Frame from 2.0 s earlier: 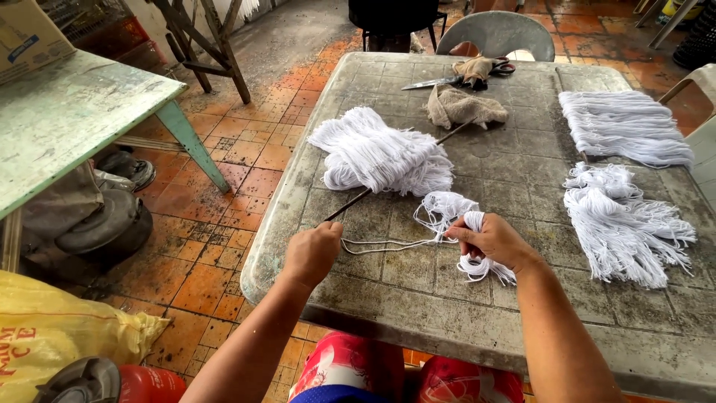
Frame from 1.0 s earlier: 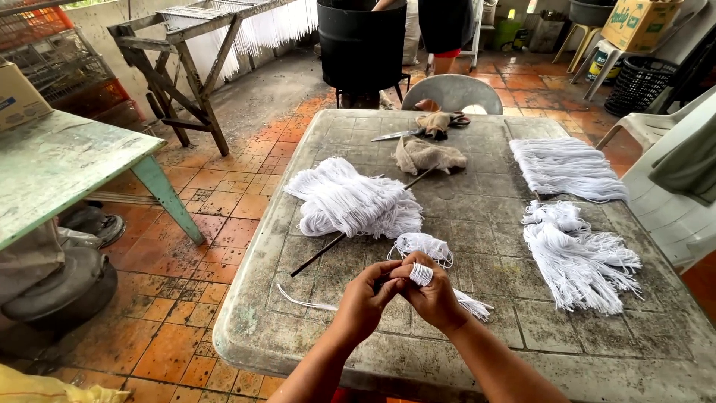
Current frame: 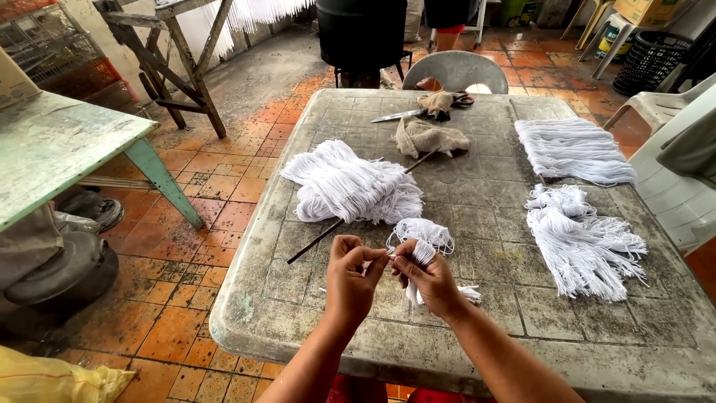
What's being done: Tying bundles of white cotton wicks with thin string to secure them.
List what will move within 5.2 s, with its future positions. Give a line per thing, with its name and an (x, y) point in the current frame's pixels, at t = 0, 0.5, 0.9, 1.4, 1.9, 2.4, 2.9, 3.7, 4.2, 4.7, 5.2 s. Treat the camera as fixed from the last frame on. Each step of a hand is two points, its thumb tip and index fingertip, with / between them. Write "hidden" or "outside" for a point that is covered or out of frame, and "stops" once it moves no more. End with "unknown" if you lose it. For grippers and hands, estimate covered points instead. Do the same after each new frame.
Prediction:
looped bundle of white cotton wicks: (421, 274) (424, 274) (419, 272) (482, 263) (476, 247) (477, 250) (456, 260) (446, 273) (438, 270) (450, 281) (448, 283)
thin white string: (389, 256) (393, 258) (400, 258) (439, 242) hidden hidden hidden hidden hidden hidden hidden
thin white string: hidden hidden hidden hidden hidden (321, 239) (356, 261) (377, 308) (364, 261) (358, 293) (350, 296)
left hand: (386, 259)/(384, 256) (390, 261)/(387, 261) (390, 262)/(388, 261) (389, 251)/(388, 252) (412, 239)/(412, 238) (148, 197)/(143, 205) (344, 276)/(344, 266) (341, 263)/(346, 269) (421, 275)/(422, 261) (300, 306)/(297, 311) (295, 305)/(288, 308)
right hand: (395, 259)/(394, 260) (401, 259)/(400, 258) (418, 249)/(415, 261) (531, 213)/(539, 205) (420, 251)/(439, 202) (436, 245)/(436, 226) (403, 263)/(401, 238) (435, 283)/(437, 291) (417, 263)/(415, 263) (435, 269)/(437, 275) (431, 268)/(440, 287)

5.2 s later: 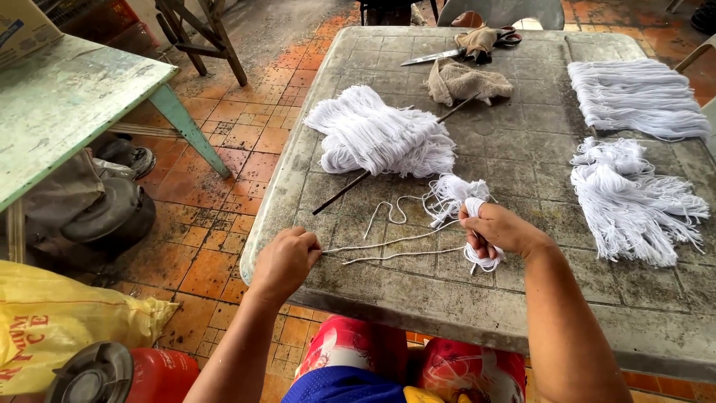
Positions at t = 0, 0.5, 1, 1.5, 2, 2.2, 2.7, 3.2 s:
looped bundle of white cotton wicks: (478, 237) (474, 240) (484, 220) (468, 224) (467, 222) (466, 239) (462, 227) (464, 230)
thin white string: (375, 246) (375, 247) (359, 220) (347, 251) (343, 256) (348, 252) (418, 207) (424, 210)
left hand: (320, 252)/(314, 255) (342, 266)/(335, 266) (284, 242)/(283, 241) (422, 224)/(424, 201) (427, 218)/(425, 215) (442, 239)/(441, 236) (421, 218)/(419, 215) (422, 214)/(419, 218)
right hand: (460, 222)/(469, 242) (458, 223)/(464, 239) (464, 202)/(463, 205) (424, 225)/(425, 222) (434, 208)/(432, 210) (427, 220)/(431, 231) (430, 211)/(428, 214) (431, 214)/(431, 215)

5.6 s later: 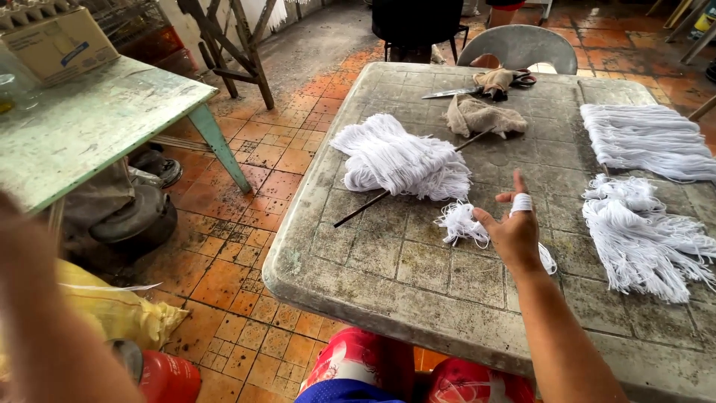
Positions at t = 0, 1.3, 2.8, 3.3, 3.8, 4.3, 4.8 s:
looped bundle of white cotton wicks: (533, 233) (485, 256) (464, 255) (484, 241) (480, 243) (461, 259) (457, 252)
thin white string: hidden (391, 263) (329, 260) (353, 260) (352, 260) (354, 257) (365, 255)
right hand: (476, 214)/(517, 175) (486, 207)/(486, 221) (426, 245)/(424, 238) (450, 228)/(450, 222) (446, 229)/(445, 223) (444, 230)/(437, 233) (440, 231)/(437, 232)

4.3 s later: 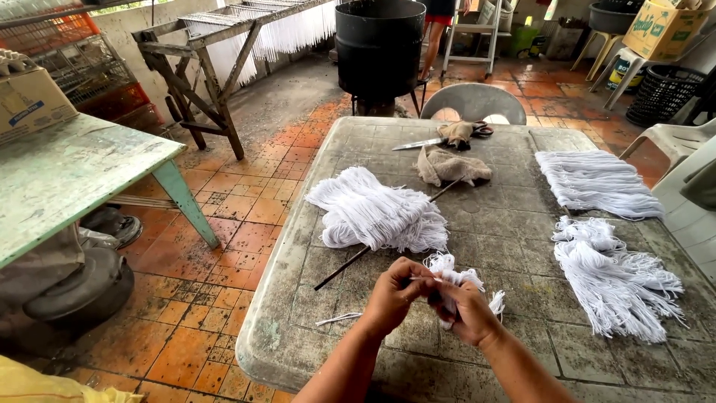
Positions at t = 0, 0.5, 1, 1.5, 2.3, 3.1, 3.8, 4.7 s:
looped bundle of white cotton wicks: (456, 310) (451, 303) (458, 294) (460, 297) (459, 287) (482, 283) (486, 276) (440, 302)
small tangled clump of white strings: (451, 271) (451, 271) (451, 271) (451, 271) (451, 271) (430, 274) (428, 269) (426, 276)
thin white string: (347, 317) (359, 314) (431, 275) (431, 275) hidden hidden hidden hidden
thin white string: hidden hidden hidden hidden hidden hidden (377, 261) (312, 318)
left hand: (431, 281)/(430, 281) (424, 276)/(421, 275) (431, 275)/(429, 278) (428, 276)/(427, 275) (442, 298)/(438, 301) (415, 266)/(413, 264) (336, 262)/(335, 266) (402, 307)/(396, 311)
right hand: (436, 281)/(429, 284) (432, 282)/(429, 283) (433, 274)/(435, 276) (446, 272)/(443, 279) (474, 268)/(475, 232) (440, 277)/(437, 265) (444, 272)/(443, 266) (403, 325)/(393, 291)

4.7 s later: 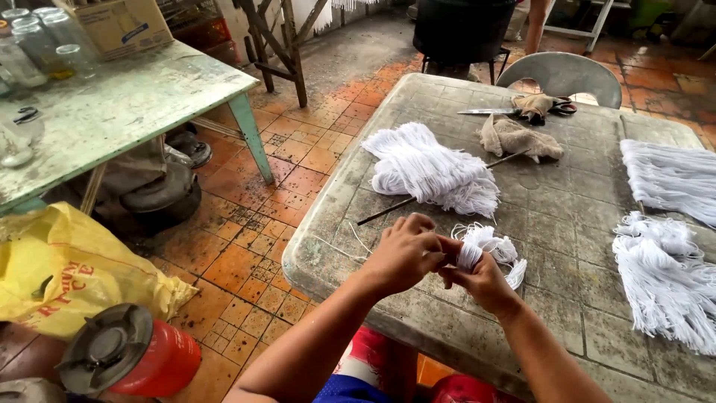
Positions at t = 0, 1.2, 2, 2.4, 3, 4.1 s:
looped bundle of white cotton wicks: (481, 262) (493, 268) (486, 272) (483, 273) (488, 261) (473, 281)
thin white string: (356, 249) (410, 259) (410, 248) (407, 243) (407, 254) (385, 248)
left hand: (442, 257)/(435, 260) (324, 243)/(321, 239) (360, 235)/(354, 235) (356, 235)/(353, 237) (372, 223)/(379, 224) (466, 255)/(467, 253)
right hand: (439, 275)/(436, 243) (488, 233)/(490, 236) (474, 240)/(473, 241) (479, 240)/(476, 242) (453, 245)/(455, 242) (456, 246)/(464, 259)

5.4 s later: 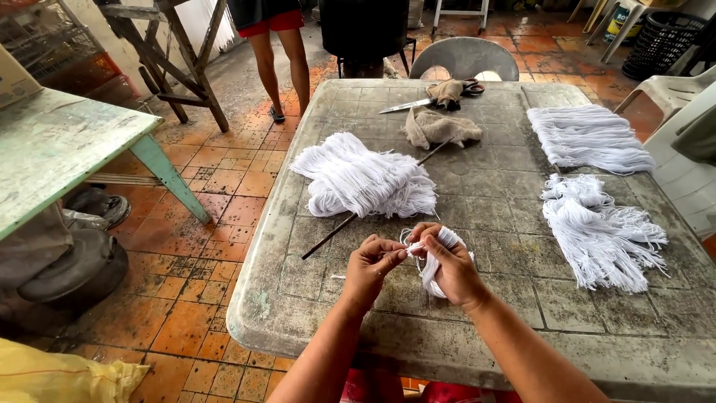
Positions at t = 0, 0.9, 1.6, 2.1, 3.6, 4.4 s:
looped bundle of white cotton wicks: (436, 266) (510, 248) (450, 241) (450, 240) (422, 273) (437, 266)
small tangled clump of white strings: (416, 242) (416, 242) (403, 244) (412, 238) (406, 252) (406, 252)
thin white string: hidden hidden hidden (359, 231) (339, 284) (347, 271)
left hand: (407, 249)/(404, 247) (391, 238)/(390, 240) (396, 241)/(395, 225) (316, 230)/(317, 236) (344, 256)/(339, 263) (300, 261)/(300, 261)
right hand: (426, 236)/(422, 247) (581, 195)/(591, 187) (414, 246)/(412, 238) (424, 235)/(424, 227) (393, 267)/(392, 267) (412, 248)/(412, 250)

